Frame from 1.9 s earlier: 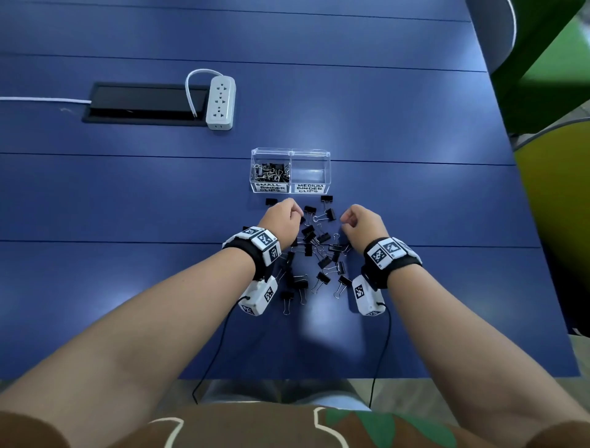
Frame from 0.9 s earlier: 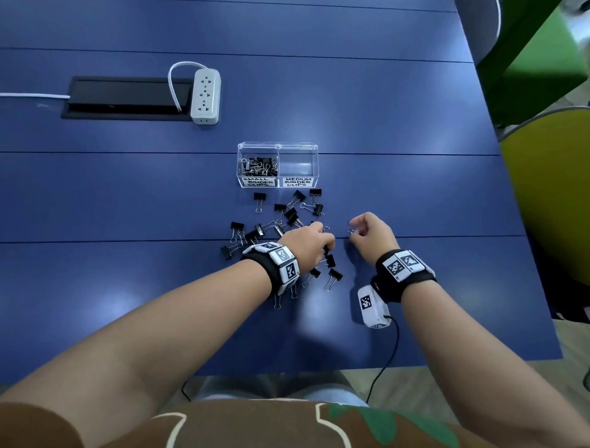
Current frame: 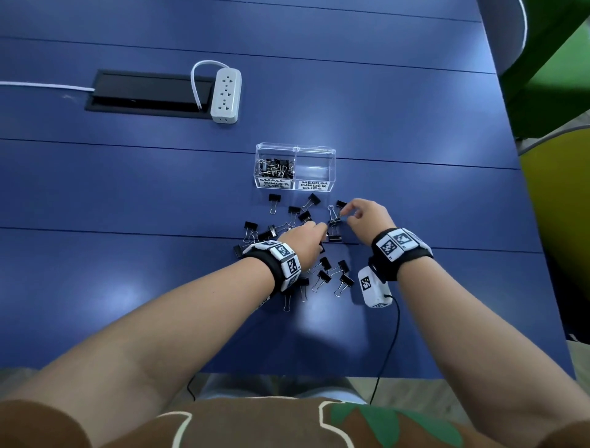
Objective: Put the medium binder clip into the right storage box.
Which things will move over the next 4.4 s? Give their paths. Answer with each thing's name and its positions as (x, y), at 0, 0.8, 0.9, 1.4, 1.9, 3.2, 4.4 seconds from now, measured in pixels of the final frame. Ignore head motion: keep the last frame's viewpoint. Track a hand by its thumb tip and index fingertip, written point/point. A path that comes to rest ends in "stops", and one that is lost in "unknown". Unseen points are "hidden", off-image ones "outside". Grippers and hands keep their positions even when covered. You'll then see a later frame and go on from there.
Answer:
left hand: (317, 245)/(318, 240) (289, 240)/(302, 237) (292, 237)/(298, 232) (271, 152)/(278, 155) (258, 214)/(264, 210) (308, 288)/(304, 272) (285, 261)/(295, 248)
right hand: (353, 216)/(343, 216) (293, 156)/(282, 152) (290, 156)/(278, 153) (313, 222)/(303, 225) (297, 261)/(290, 256) (336, 288)/(343, 280) (331, 257)/(326, 257)

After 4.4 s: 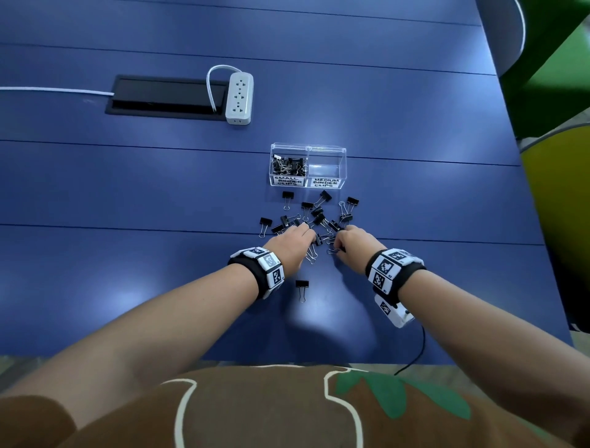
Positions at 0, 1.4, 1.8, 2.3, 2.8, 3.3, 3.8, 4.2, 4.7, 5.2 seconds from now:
left hand: (299, 254)/(309, 242) (316, 265)/(334, 250) (307, 254)/(321, 247) (313, 221)/(313, 216) (323, 165)/(325, 163) (328, 223)/(335, 207) (318, 215)/(327, 206) (314, 218)/(318, 212) (311, 228)/(314, 222) (309, 233)/(315, 224)
right hand: (343, 250)/(338, 251) (342, 223)/(341, 218) (338, 216)/(343, 214) (332, 161)/(323, 156) (353, 213)/(346, 212) (351, 254)/(344, 248) (342, 231)/(338, 219) (337, 229)/(335, 226) (330, 160)/(329, 153) (336, 210)/(330, 200)

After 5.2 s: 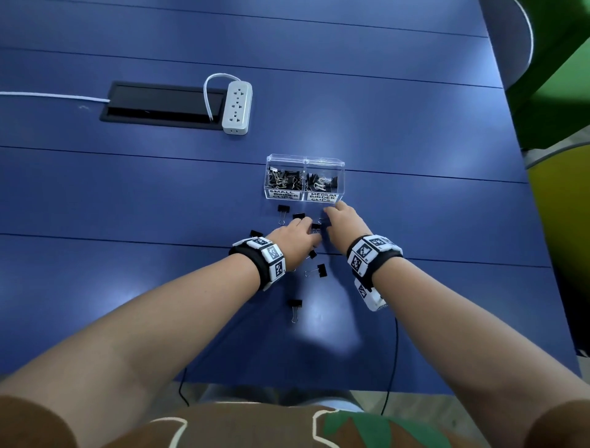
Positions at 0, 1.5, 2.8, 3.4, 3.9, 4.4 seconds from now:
black binder clip: hidden (295, 225) (295, 225) (295, 225) (293, 218) (331, 247)
black binder clip: hidden hidden (258, 244) (261, 249) (262, 193) (334, 176)
left hand: (304, 250)/(311, 240) (310, 182)/(319, 179) (256, 247)/(258, 232) (256, 249)/(256, 245) (269, 201)/(264, 195) (325, 175)/(329, 172)
right hand: (333, 226)/(327, 215) (341, 192)/(336, 185) (290, 245)/(293, 234) (322, 180)/(320, 180) (306, 223)/(292, 210) (331, 252)/(336, 247)

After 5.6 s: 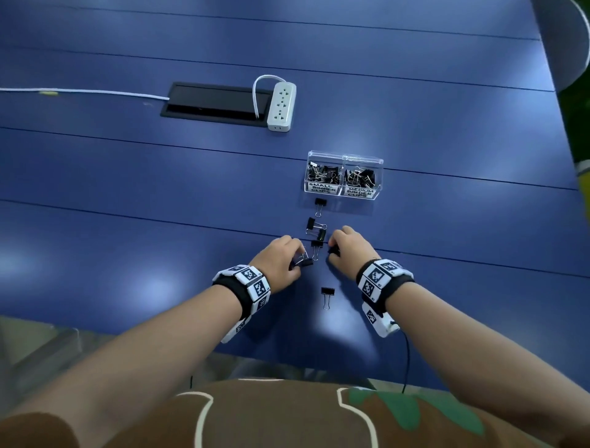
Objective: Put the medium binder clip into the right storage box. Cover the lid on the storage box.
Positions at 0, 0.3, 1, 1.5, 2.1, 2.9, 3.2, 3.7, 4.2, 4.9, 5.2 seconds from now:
black binder clip: (327, 295) (326, 293) (348, 258) (362, 167) hidden hidden hidden hidden hidden hidden hidden
black binder clip: (320, 205) (320, 205) (320, 205) (320, 205) (320, 205) (320, 205) (327, 213) (340, 227) (354, 226) (377, 167) (369, 177)
black binder clip: (313, 224) (313, 224) (313, 224) (313, 224) (313, 224) (313, 224) (313, 224) (313, 224) (319, 228) (322, 224) (350, 175)
black binder clip: (321, 235) (321, 235) (321, 235) (321, 235) (329, 241) (367, 179) hidden hidden hidden hidden hidden
black binder clip: (334, 250) (329, 277) hidden hidden hidden hidden hidden hidden hidden hidden hidden
black binder clip: (305, 261) (310, 262) (311, 256) (326, 219) (346, 171) hidden hidden hidden hidden hidden hidden
left hand: (296, 268)/(301, 256) (299, 268)/(312, 257) (300, 256)/(305, 252) (301, 241)/(309, 233) (344, 169)/(352, 163) (312, 223)/(324, 222) (299, 252)/(311, 247) (285, 246)/(303, 240) (309, 231)/(327, 212) (317, 223)/(316, 218) (350, 177)/(346, 170)
right hand: (332, 255)/(332, 247) (330, 285)/(318, 276) (348, 260)/(344, 260) (359, 169)/(358, 170) (336, 242)/(330, 238) (367, 177)/(368, 181) (327, 216)/(308, 203) (341, 226)/(345, 225) (353, 226)/(353, 225) (380, 168)/(375, 166) (377, 176)/(370, 178)

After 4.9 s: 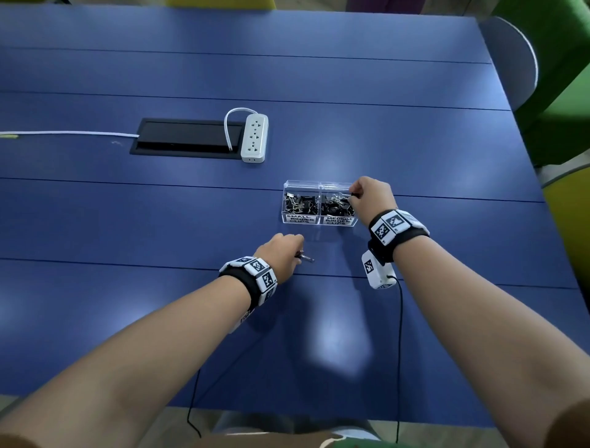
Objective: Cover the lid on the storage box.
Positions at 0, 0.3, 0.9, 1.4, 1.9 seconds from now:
clear plastic box lid: (321, 186) (321, 186) (321, 186) (321, 185) (321, 199)
black binder clip: (303, 256) (326, 205) hidden hidden hidden
left hand: (298, 256)/(297, 251) (327, 208)/(323, 202) (315, 189)/(316, 183) (289, 168)/(282, 181) (285, 202)/(294, 195)
right hand: (356, 197)/(351, 195) (354, 205)/(347, 206) (338, 198)/(339, 198) (358, 180)/(359, 208) (344, 210)/(345, 207)

